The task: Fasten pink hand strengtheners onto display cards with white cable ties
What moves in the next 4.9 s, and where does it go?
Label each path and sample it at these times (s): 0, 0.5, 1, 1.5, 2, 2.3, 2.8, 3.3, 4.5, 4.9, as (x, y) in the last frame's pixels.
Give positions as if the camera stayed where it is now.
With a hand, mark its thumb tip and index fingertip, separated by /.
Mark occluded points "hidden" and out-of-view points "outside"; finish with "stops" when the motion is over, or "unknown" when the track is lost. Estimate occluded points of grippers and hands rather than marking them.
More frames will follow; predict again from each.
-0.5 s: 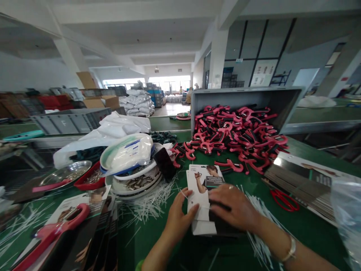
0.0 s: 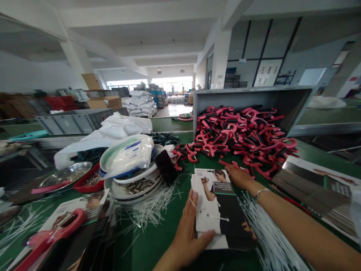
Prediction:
pink and black hand strengthener: (230, 166) (233, 161) (214, 196) (218, 202) (221, 206) (220, 205) (220, 205) (220, 205) (215, 201) (218, 202)
white cable tie: (193, 204) (193, 204) (193, 204) (206, 185) (218, 186) (221, 186) (217, 190) (218, 187) (216, 192) (215, 193)
left hand: (212, 232)/(197, 194) (215, 244)/(204, 200) (212, 240)/(193, 193) (209, 186)/(207, 180) (218, 183)/(222, 185) (215, 186)/(221, 187) (215, 189)/(221, 189) (219, 189)/(220, 190) (215, 193)/(213, 190) (214, 192)/(215, 190)
right hand: (229, 173)/(226, 170) (241, 165)/(238, 158) (237, 214)/(227, 215) (233, 212)/(220, 198) (219, 193)/(218, 197) (217, 191)/(217, 199) (217, 191)/(220, 200) (217, 194)/(219, 198) (220, 202)/(216, 207) (221, 204)/(219, 211)

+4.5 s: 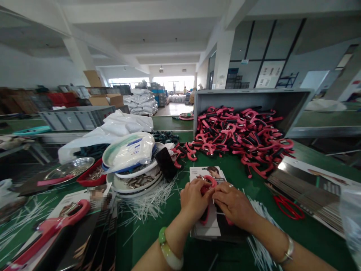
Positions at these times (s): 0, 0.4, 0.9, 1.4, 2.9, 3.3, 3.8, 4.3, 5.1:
pink and black hand strengthener: (213, 196) (215, 197) (210, 195) (205, 192) stops
white cable tie: hidden hidden (195, 206) (201, 196) (203, 198) (203, 201) (205, 201) (198, 203) (203, 208)
left hand: (213, 188)/(211, 186) (212, 188)/(212, 187) (193, 204)/(191, 200) (195, 201)/(200, 198) (196, 201)/(202, 201) (203, 203)/(206, 203) (202, 205)/(206, 202) (194, 204)/(193, 203) (200, 200)/(197, 202)
right hand: (217, 197)/(213, 202) (218, 199)/(216, 205) (221, 214)/(218, 216) (205, 201)/(204, 193) (203, 206)/(201, 199) (203, 206)/(201, 203) (210, 198)/(209, 203) (201, 203)/(201, 208) (208, 210)/(204, 215)

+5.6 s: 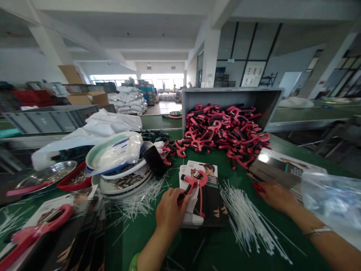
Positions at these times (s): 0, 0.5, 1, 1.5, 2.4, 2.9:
red scissors: (259, 187) (258, 193) (225, 201) (219, 197) (227, 208) (208, 195)
left hand: (187, 195)/(185, 193) (198, 190)/(197, 194) (194, 189)/(194, 194) (194, 189)/(193, 195) (178, 183)/(174, 175) (188, 195)/(187, 193)
right hand: (262, 189)/(259, 189) (264, 198)/(257, 189) (215, 211)/(213, 204) (211, 191)/(217, 200) (219, 216)/(217, 211) (207, 212)/(206, 201)

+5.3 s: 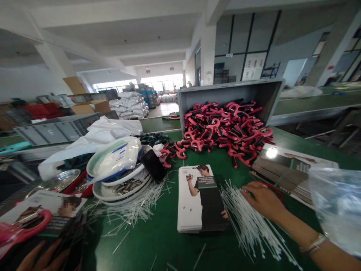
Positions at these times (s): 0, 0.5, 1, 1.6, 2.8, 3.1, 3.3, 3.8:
printed display card: (200, 197) (200, 197) (201, 197) (194, 193) (196, 199) (191, 195) (185, 192) (183, 190)
white cable tie: hidden hidden (236, 174) (219, 185) (209, 193) (206, 194) (204, 192) (208, 190)
right hand: (243, 190)/(242, 189) (229, 183)/(232, 187) (237, 165)/(239, 169) (223, 175)/(228, 179) (215, 193)/(219, 195) (218, 199)/(220, 200) (217, 197)/(220, 198) (216, 191)/(220, 194)

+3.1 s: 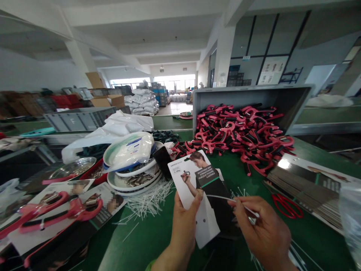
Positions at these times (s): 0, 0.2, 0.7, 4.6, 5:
printed display card: (202, 197) (196, 193) (194, 191) (199, 199) (201, 201)
white cable tie: (223, 198) (222, 196) (227, 194) (191, 203) (200, 206)
left hand: (203, 191)/(186, 180) (198, 190)/(182, 180) (197, 189)/(182, 181) (193, 199)/(189, 191) (201, 197)/(196, 185)
right hand: (236, 206)/(239, 207) (236, 203)/(240, 205) (236, 197)/(242, 201) (219, 178)/(213, 170) (204, 195)/(199, 196)

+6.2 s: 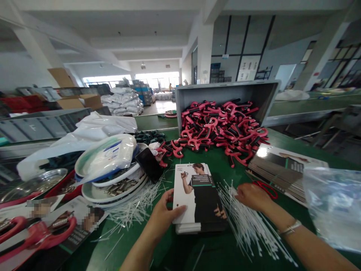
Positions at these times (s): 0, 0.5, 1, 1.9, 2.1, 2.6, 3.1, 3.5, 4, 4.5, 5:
printed display card: (197, 193) (197, 194) (196, 193) (195, 195) (193, 193) (190, 192) (195, 191) (195, 186) (210, 176) (208, 177) (190, 184)
white cable tie: (187, 165) (187, 166) (188, 167) (191, 169) (190, 168) (190, 167) (195, 166) (198, 163) (200, 155) (198, 156) (192, 163)
white cable tie: hidden hidden (232, 176) (200, 203) (200, 206) (193, 203) (197, 202) (183, 197) (202, 180) (204, 188) (188, 199)
left hand: (186, 205)/(178, 191) (184, 202)/(177, 190) (183, 202)/(177, 190) (177, 210)/(177, 190) (176, 207)/(176, 189) (174, 201)/(178, 195) (184, 203)/(179, 205) (189, 197)/(187, 197) (203, 180)/(207, 181) (206, 186)/(209, 192) (183, 185)/(183, 186)
right hand: (238, 193)/(241, 197) (229, 182)/(235, 189) (230, 170)/(230, 176) (207, 199)/(201, 200) (206, 203)/(201, 203) (198, 202)/(194, 207) (203, 212)/(197, 209) (205, 211)/(201, 196) (222, 191)/(216, 183) (220, 192)/(214, 184) (203, 212)/(198, 197)

